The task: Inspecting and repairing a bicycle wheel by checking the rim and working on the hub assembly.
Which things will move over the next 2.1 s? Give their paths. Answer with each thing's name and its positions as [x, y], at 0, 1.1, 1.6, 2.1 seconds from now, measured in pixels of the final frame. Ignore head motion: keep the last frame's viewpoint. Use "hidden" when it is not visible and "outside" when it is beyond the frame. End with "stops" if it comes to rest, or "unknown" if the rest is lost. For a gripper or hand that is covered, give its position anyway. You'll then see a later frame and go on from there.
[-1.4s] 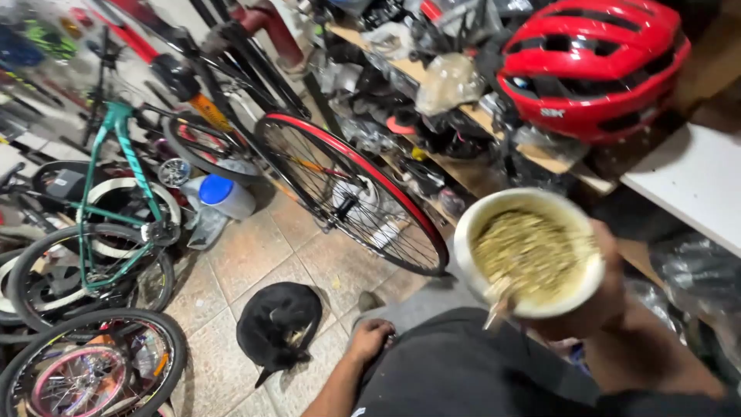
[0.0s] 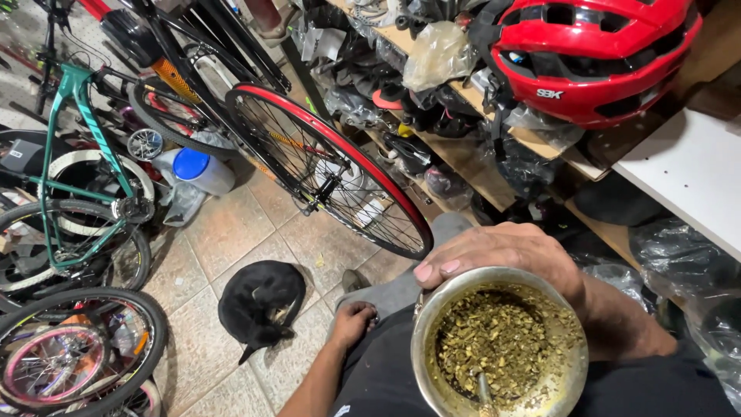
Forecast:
metal mate cup with yerba and straw: [499, 345] hidden hidden [693, 167]

